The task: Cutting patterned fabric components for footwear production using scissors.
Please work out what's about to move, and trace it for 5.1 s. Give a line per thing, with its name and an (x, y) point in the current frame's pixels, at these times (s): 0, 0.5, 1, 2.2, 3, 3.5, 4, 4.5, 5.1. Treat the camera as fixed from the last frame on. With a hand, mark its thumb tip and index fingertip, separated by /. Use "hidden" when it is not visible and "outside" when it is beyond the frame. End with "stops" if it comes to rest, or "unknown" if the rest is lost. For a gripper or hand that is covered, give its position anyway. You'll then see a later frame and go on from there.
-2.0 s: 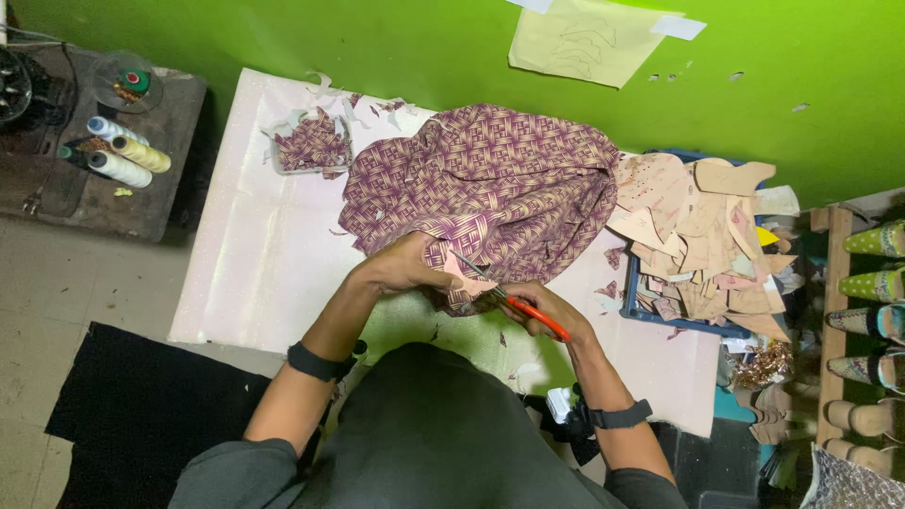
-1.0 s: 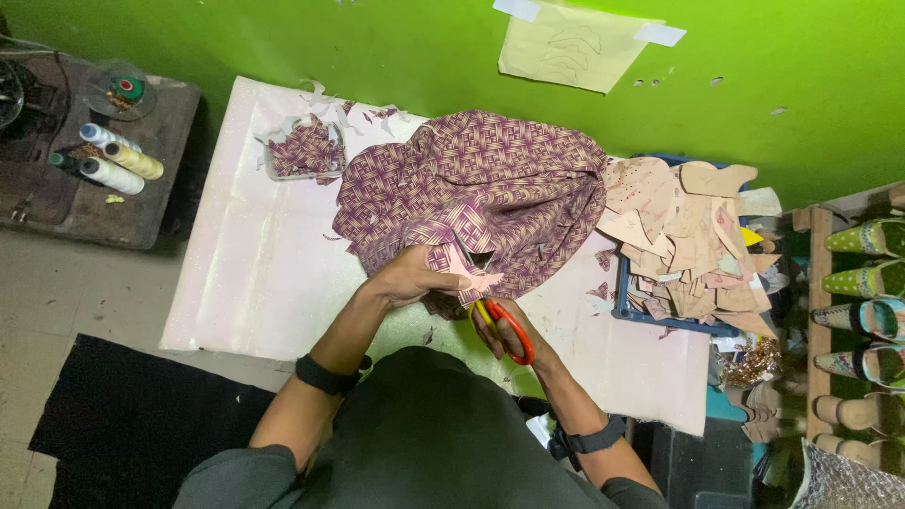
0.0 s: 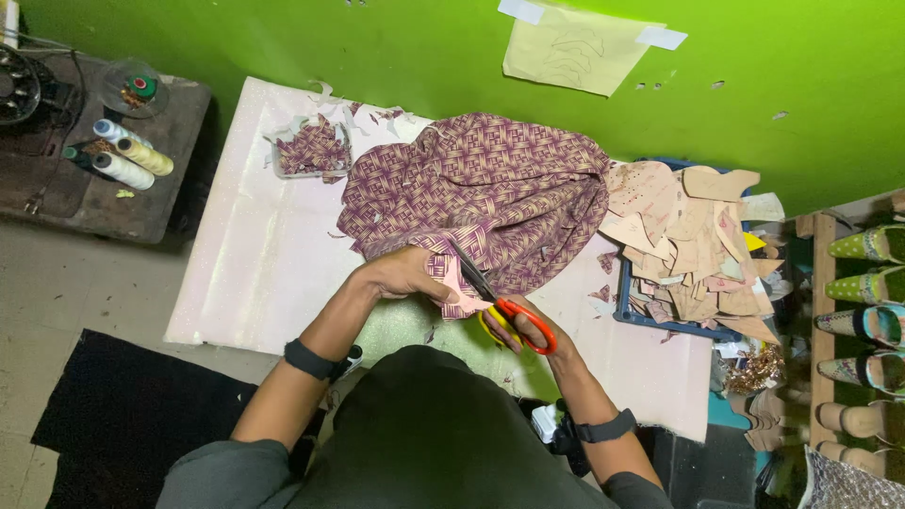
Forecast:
scissors with orange and yellow handles: (489, 294) (489, 295) (544, 321) (714, 301) (746, 278) (775, 262) (787, 256) (798, 257) (779, 252)
pink template with small patterned fabric piece: (455, 284) (443, 301) (378, 291) (592, 314) (624, 308) (650, 295) (656, 291) (659, 280) (650, 283)
left hand: (450, 300)/(457, 288) (435, 316)/(466, 274) (371, 303)/(379, 212) (567, 309)/(558, 280) (604, 299)/(602, 283) (622, 282)/(628, 275) (629, 283)/(629, 271) (627, 269)/(635, 256) (620, 273)/(633, 260)
right hand: (528, 320)/(509, 337) (526, 321)/(506, 325) (606, 384)/(556, 350) (627, 312)/(663, 313) (655, 306)/(689, 295) (677, 294)/(712, 279) (682, 281)/(725, 263) (693, 272)/(731, 261) (676, 280)/(714, 258)

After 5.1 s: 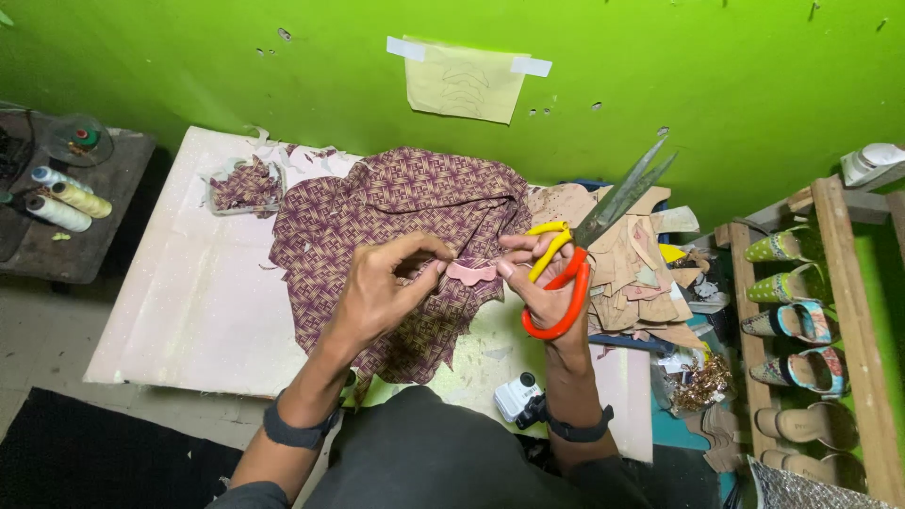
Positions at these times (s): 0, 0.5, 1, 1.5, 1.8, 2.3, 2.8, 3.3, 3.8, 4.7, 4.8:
scissors with orange and yellow handles: (583, 238) (585, 242) (580, 244) (565, 242) (558, 242) (574, 240) (563, 244) (566, 245) (562, 243) (545, 253) (543, 256)
pink template with small patterned fabric piece: (472, 273) (474, 272) (468, 274) (468, 273) (464, 273) (461, 258) (458, 254) (461, 255) (456, 257) (443, 255) (433, 255)
left hand: (437, 263)/(447, 250) (450, 268)/(443, 247) (432, 248)/(434, 225) (444, 258)/(437, 234) (439, 259)/(432, 235) (460, 271)/(455, 252) (451, 264)/(425, 226) (459, 269)/(457, 232) (452, 265)/(451, 228) (453, 270)/(446, 222) (443, 269)/(439, 220)
right hand: (503, 271)/(532, 249) (506, 262)/(541, 248) (503, 265)/(543, 251) (495, 278)/(535, 256) (495, 274)/(524, 261) (499, 265)/(528, 258) (491, 274)/(518, 263) (493, 274)/(521, 265) (496, 273)/(522, 264) (486, 280)/(506, 273) (492, 287)/(510, 280)

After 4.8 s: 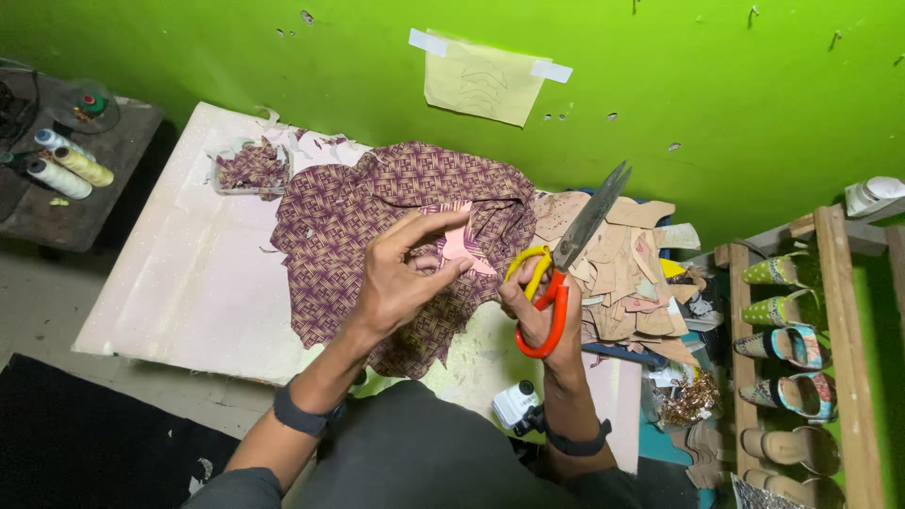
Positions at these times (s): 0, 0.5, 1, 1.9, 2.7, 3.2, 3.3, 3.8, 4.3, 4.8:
scissors with orange and yellow handles: (561, 259) (492, 323) (490, 320) (491, 321) (494, 326) (494, 323) (494, 323) (492, 326) (491, 328) (543, 283)
pink template with small patterned fabric piece: (457, 247) (440, 250) (441, 251) (444, 253) (444, 254) (451, 260) (451, 260) (451, 267) (450, 267) (450, 288)
left hand: (465, 263)/(466, 213) (447, 266)/(462, 212) (448, 267)/(466, 214) (448, 267)/(465, 221) (447, 269)/(465, 215) (456, 281)/(476, 226) (456, 280)/(476, 225) (460, 290)/(479, 232) (454, 284)/(475, 230) (452, 312)/(470, 261)
right hand: (508, 285)/(526, 280) (511, 372)/(486, 347) (504, 370)/(487, 346) (509, 376)/(501, 353) (500, 380)/(506, 354) (506, 383)/(498, 353) (508, 383)/(497, 353) (509, 387)/(487, 350) (502, 389)/(487, 349) (493, 301)/(508, 293)

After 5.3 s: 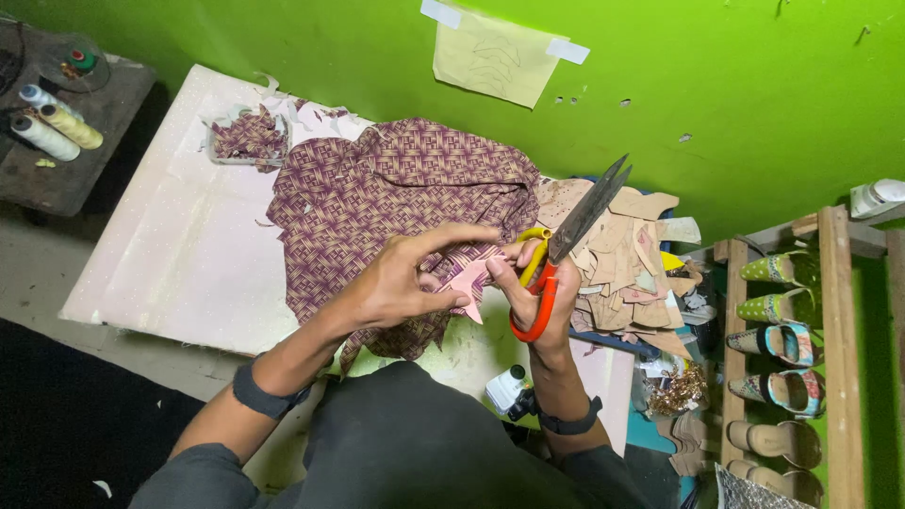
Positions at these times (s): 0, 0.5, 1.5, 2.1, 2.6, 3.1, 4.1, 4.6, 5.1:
scissors with orange and yellow handles: (556, 250) (567, 257) (498, 338) (497, 330) (493, 329) (494, 330) (496, 332) (494, 331) (499, 326)
pink template with small patterned fabric piece: (468, 279) (473, 273) (428, 253) (429, 273) (425, 280) (427, 281) (436, 295) (442, 299) (449, 249)
left hand: (469, 302)/(496, 232) (481, 265)/(480, 260) (435, 244)/(430, 246) (444, 271)/(419, 257) (442, 277)/(415, 258) (450, 284)/(418, 266) (456, 299)/(444, 288) (465, 303)/(445, 286) (459, 240)/(465, 235)
right hand: (497, 263)/(521, 260) (505, 264)/(528, 264) (525, 380)/(506, 363) (527, 372)/(507, 354) (526, 375)/(511, 357) (528, 376)/(520, 357) (531, 380)/(525, 350) (538, 377)/(518, 352) (547, 382)/(507, 350)

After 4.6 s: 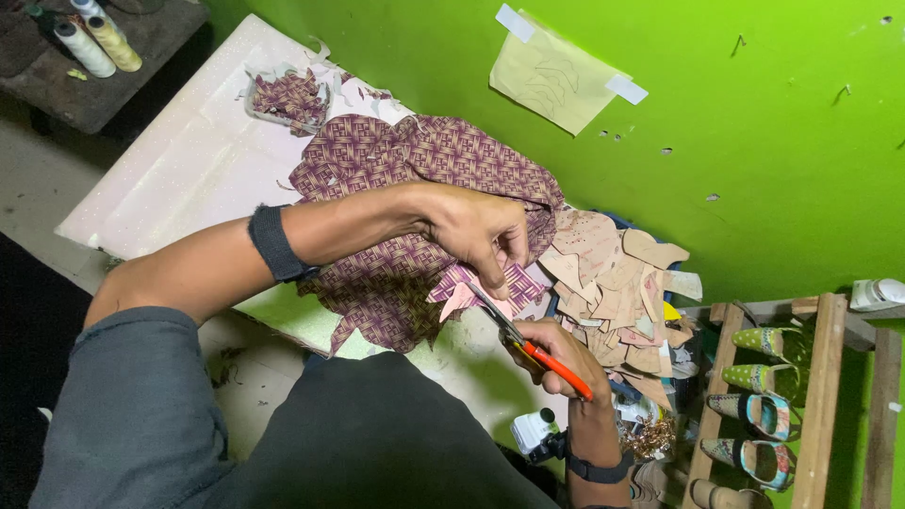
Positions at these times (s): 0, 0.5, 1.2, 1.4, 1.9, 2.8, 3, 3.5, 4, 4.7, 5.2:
scissors with orange and yellow handles: (515, 335) (521, 331) (547, 252) (550, 250) (532, 307) (505, 294) (504, 291) (501, 291) (507, 288) (498, 288) (552, 262)
pink template with small patterned fabric piece: (475, 293) (492, 245) (489, 246) (489, 239) (469, 219) (485, 244) (487, 243) (481, 245) (484, 250) (485, 240) (477, 243)
left hand: (499, 301)/(480, 281) (505, 239)/(510, 235) (488, 238)/(494, 227) (490, 253)/(494, 226) (468, 228)/(469, 199) (477, 257)/(470, 216) (478, 253)/(464, 199) (481, 257)/(478, 185) (486, 259)/(474, 204) (486, 248)/(465, 198) (480, 249)/(468, 208)
right hand: (556, 386)/(530, 361) (566, 393)/(520, 357) (495, 264)/(523, 262) (501, 260)/(529, 258) (521, 331)/(525, 324) (497, 333)/(514, 313) (494, 332)/(512, 312) (492, 336)/(508, 311) (503, 338)/(512, 309) (491, 327)/(491, 312) (500, 285)/(523, 274)

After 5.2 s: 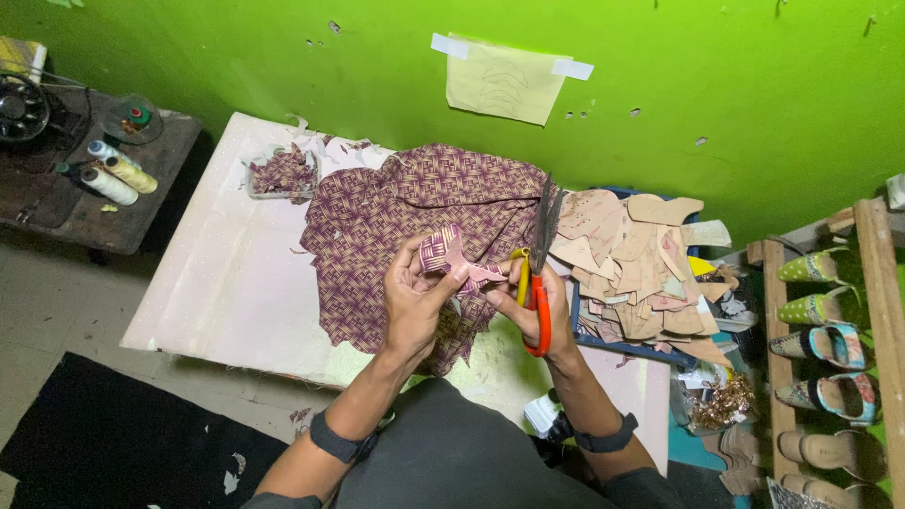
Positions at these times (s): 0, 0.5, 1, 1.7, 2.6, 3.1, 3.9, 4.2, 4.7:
scissors with orange and yellow handles: (536, 263) (530, 272) (480, 270) (463, 267) (492, 262) (473, 250) (481, 237) (493, 237) (493, 249)
pink template with small patterned fabric piece: (460, 264) (457, 285) (416, 288) (386, 294) (411, 281) (409, 275) (417, 272) (417, 238) (425, 222)
left hand: (462, 269)/(443, 234) (444, 276)/(436, 265) (401, 276)/(396, 268) (365, 297)/(391, 267) (377, 283)/(410, 253) (392, 286)/(409, 281) (396, 289)/(419, 253) (395, 262)/(409, 217) (410, 248)/(410, 197)
right hand: (492, 298)/(512, 281) (484, 291)/(509, 287) (436, 288)/(461, 286) (409, 283)/(434, 280) (435, 272)/(465, 272) (422, 269)/(450, 259) (429, 258)/(458, 249) (438, 251)/(462, 242) (422, 250)/(454, 255)

